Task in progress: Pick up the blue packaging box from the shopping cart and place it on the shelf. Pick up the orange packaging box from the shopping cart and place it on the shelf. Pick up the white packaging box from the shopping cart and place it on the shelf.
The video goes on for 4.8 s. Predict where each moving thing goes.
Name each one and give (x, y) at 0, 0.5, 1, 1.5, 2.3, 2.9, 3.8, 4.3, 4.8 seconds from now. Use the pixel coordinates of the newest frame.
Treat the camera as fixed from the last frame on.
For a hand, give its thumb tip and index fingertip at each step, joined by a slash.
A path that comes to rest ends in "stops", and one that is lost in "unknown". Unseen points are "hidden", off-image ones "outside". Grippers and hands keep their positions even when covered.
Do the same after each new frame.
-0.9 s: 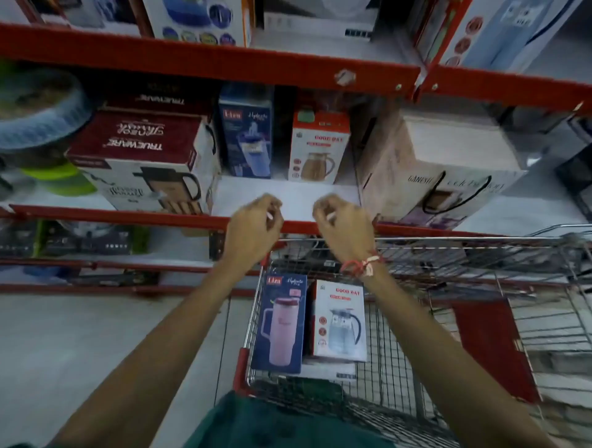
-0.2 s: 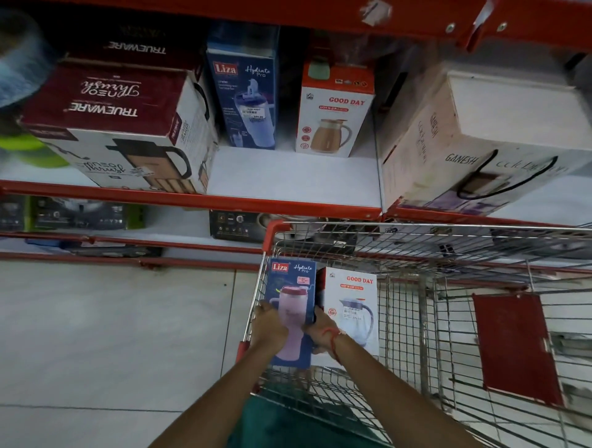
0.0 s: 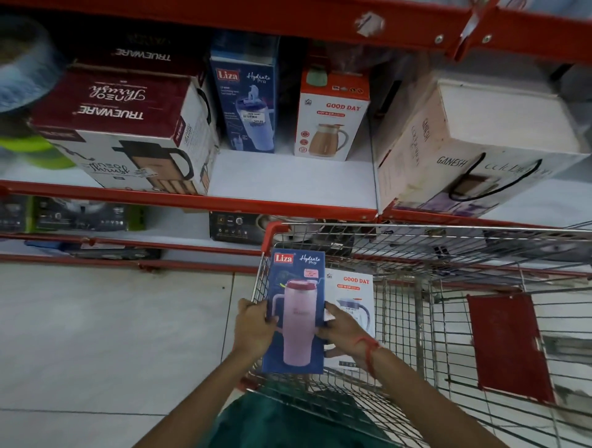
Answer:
blue Liza tumbler box: (296, 311) (280, 208) (243, 135) (238, 130) stops
orange and white Good Day jug box: (350, 309) (350, 309) (350, 309) (350, 309) (319, 299) (347, 161) (328, 151) stops
white Rishabh casserole box: (340, 362) (340, 362) (340, 362) (340, 362) (340, 362) (340, 362) (340, 362) (323, 314) (332, 307)
left hand: (273, 315)/(270, 309) (261, 243)/(247, 224) (220, 170)/(208, 157) (250, 221)/(244, 208) (287, 323)/(290, 301) (318, 195)/(297, 182) (292, 227)/(289, 206) (301, 326)/(295, 316) (291, 318)/(291, 309)
right hand: (312, 332)/(312, 305) (304, 243)/(317, 219) (266, 172)/(279, 156) (314, 235)/(319, 224) (345, 315)/(340, 307) (362, 206)/(379, 196) (361, 229)/(360, 224) (339, 325)/(349, 320) (366, 321)/(373, 298)

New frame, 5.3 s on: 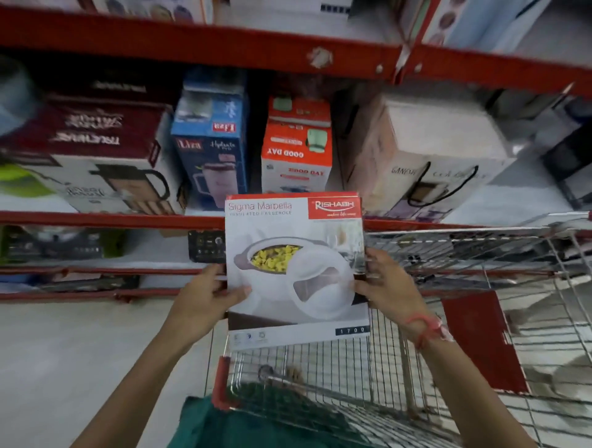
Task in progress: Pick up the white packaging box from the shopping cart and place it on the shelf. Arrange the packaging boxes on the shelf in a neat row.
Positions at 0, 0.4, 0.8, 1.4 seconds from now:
white Rishabh casserole box: (296, 271) (305, 134) outside outside
left hand: (251, 286)/(239, 270) (238, 161)/(223, 129) outside outside
right hand: (349, 286)/(358, 249) (374, 165)/(400, 105) outside outside

